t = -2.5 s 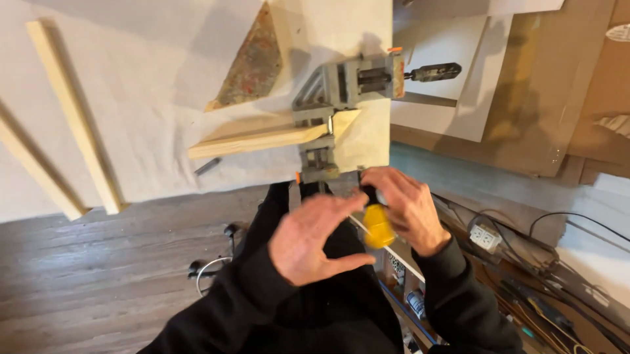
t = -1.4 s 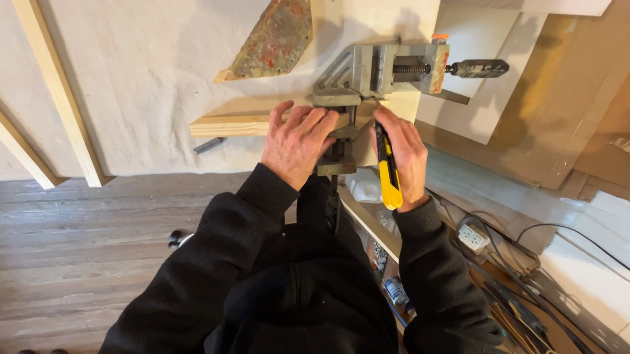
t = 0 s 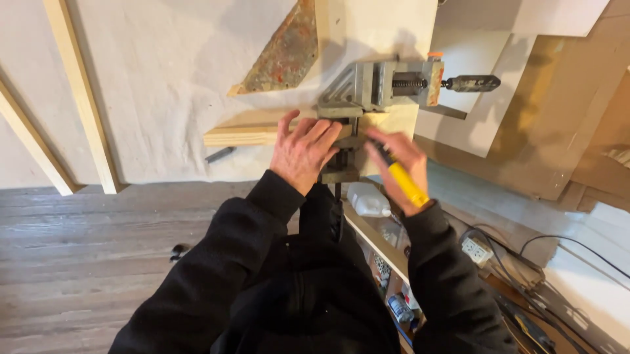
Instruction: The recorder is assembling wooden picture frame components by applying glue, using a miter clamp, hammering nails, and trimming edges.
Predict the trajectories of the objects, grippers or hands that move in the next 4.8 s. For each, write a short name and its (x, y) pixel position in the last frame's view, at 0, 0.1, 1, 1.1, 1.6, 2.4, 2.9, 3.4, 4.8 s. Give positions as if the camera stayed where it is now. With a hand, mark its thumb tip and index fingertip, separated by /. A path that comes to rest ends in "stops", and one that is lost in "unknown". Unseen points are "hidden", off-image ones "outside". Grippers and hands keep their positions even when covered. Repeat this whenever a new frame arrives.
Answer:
yellow and black utility knife: (398, 173) (400, 164) (416, 172) (402, 175) (421, 191) outside outside stops
L-shaped wooden frame half: (31, 138) (31, 138) (31, 138) (31, 138) (31, 138) (31, 138) outside outside outside
left hand: (333, 152)/(338, 126) (334, 152)/(338, 126) (332, 149)/(339, 125) (334, 149)/(339, 125) (349, 212)/(342, 188) (78, 284)/(100, 289) (18, 157)/outside (18, 205)/outside outside
right hand: (369, 144)/(370, 129) (374, 142)/(376, 126) (375, 151)/(378, 136) (386, 147)/(389, 132) (394, 189)/(387, 177) outside outside outside unknown

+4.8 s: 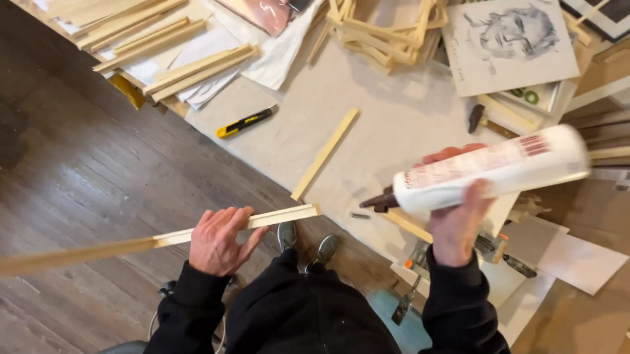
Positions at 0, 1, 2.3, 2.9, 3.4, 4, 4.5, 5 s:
white glue bottle with brown nozzle: (482, 172) (508, 174) (448, 161) (386, 134) (388, 135) (390, 134) (402, 121) (495, 203)
L-shaped wooden frame half: (192, 234) (220, 214) (257, 220) (288, 216) (290, 214) (289, 214) (288, 212) (256, 139)
left hand: (267, 223)/(251, 210) (309, 221)/(284, 212) (345, 221)/(324, 217) (367, 229)/(354, 217) (366, 230)/(356, 214) (367, 230)/(355, 216) (365, 224)/(352, 211) (296, 119)/(295, 109)
right hand: (467, 171)/(463, 145) (495, 176)/(483, 155) (481, 171)/(455, 129) (374, 150)/(359, 116) (374, 151)/(362, 117) (374, 149)/(363, 116) (404, 137)/(390, 99) (554, 227)/(523, 183)

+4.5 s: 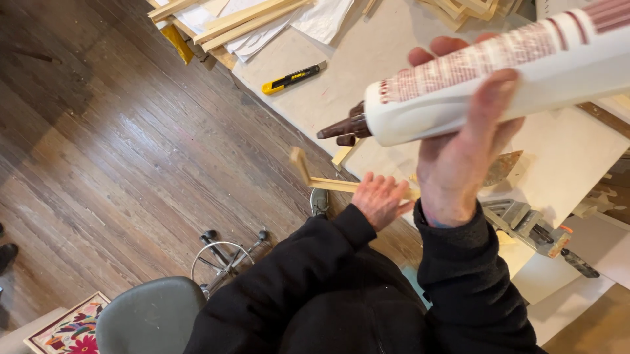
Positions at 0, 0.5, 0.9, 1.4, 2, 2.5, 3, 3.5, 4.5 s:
white glue bottle with brown nozzle: (492, 81) (587, 181) (578, 211) (575, 190) (576, 194) (598, 183) (567, 170) (584, 170) (462, 125)
L-shaped wooden frame half: (327, 184) (300, 105) (314, 87) (312, 83) (323, 93) stops
L-shaped wooden frame half: (343, 154) (343, 154) (343, 154) (343, 154) (343, 154) (293, 146) (360, 189) (372, 179) (317, 198)
left hand: (408, 203)/(396, 188) (343, 87)/(343, 76) (353, 65)/(353, 52) (352, 64)/(354, 45) (387, 96)/(385, 67) (308, 149)/(312, 138) (358, 197)/(346, 173) (365, 200)/(356, 172) (419, 192)/(420, 165)
right hand: (502, 96)/(479, 54) outside/(627, 167) outside/(617, 213) outside/(604, 195) outside/(602, 198) (625, 199)/(585, 167) (553, 183)/(533, 149) (572, 181)/(546, 151) (494, 150)/(458, 96)

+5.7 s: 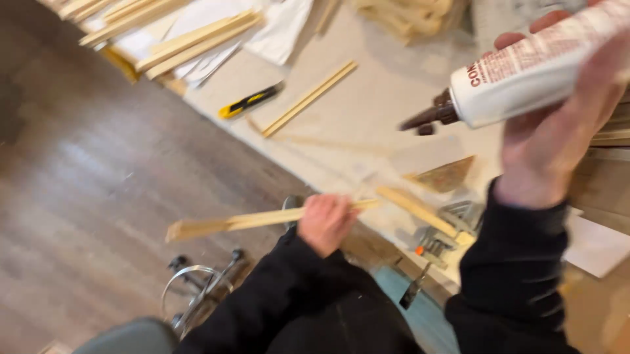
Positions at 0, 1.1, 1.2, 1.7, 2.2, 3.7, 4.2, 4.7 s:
white glue bottle with brown nozzle: (532, 71) (393, 37) stops
L-shaped wooden frame half: (261, 218) (178, 209) (179, 206) (198, 224) (218, 237) (224, 247) (223, 250) (222, 252)
left hand: (359, 210)/(346, 203) (273, 197)/(265, 166) (273, 200)/(265, 168) (300, 224)/(297, 188) (320, 238)/(318, 201) (329, 249)/(327, 211) stops
right hand: (577, 75)/(563, 24) (361, 89)/(363, 88) (355, 149)/(362, 153) (375, 225)/(350, 204) (405, 241)/(384, 228) (412, 247)/(386, 236) (421, 286)/(396, 264) (417, 258)/(391, 253)

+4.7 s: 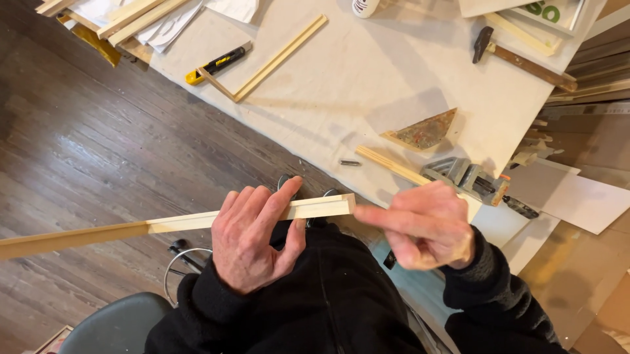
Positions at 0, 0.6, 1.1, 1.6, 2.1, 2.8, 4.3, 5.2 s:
L-shaped wooden frame half: (183, 222) (233, 228) (278, 205) (238, 213) (218, 218) (215, 214) (216, 217) (217, 212)
left hand: (299, 217)/(294, 174) outside outside (294, 208)/(313, 177) (275, 223)/(305, 191) (277, 225)/(307, 190) (279, 227)/(310, 192) (282, 224)/(313, 191)
right hand: (401, 218)/(370, 214) (352, 163)/(362, 110) (337, 151)/(359, 94) (323, 199)/(369, 125) (375, 199)/(359, 184) (388, 205)/(370, 199) (389, 210)/(369, 195) (404, 219)/(384, 198)

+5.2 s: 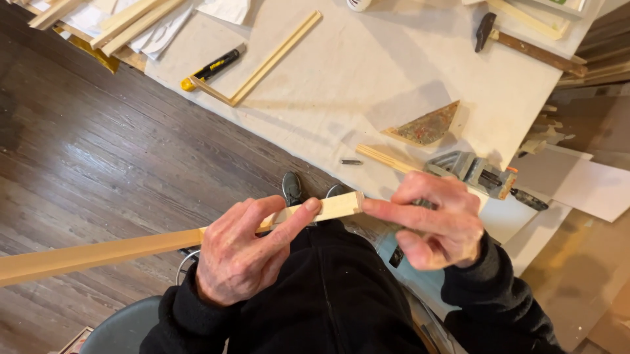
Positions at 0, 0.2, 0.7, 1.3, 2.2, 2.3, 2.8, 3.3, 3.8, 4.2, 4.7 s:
L-shaped wooden frame half: (255, 80) (255, 80) (255, 80) (255, 80) (255, 80) (255, 80) (239, 96) (232, 117) (197, 167) (188, 178) (184, 183)
L-shaped wooden frame half: (217, 232) (218, 231) (257, 191) (375, 170) (513, 121) (506, 122) (494, 124) (501, 116) stops
left hand: (284, 237)/(312, 204) (283, 236)/(314, 201) (331, 229)/(368, 210) (401, 246)/(443, 257) (282, 76)/(271, 37) (282, 75)/(275, 41) (273, 72)/(286, 57) (281, 136)/(305, 114) (279, 203)/(301, 181) (279, 211)/(299, 191) (281, 220)/(301, 197)
right hand: (406, 226)/(384, 205) (410, 224)/(387, 204) (463, 156)/(440, 119) (392, 187)/(394, 133) (515, 132)/(552, 117) (511, 130)/(548, 116) (498, 131)/(532, 118) (465, 137)/(462, 124) (399, 210)/(385, 189) (424, 230)/(410, 216) (410, 222)/(393, 210)

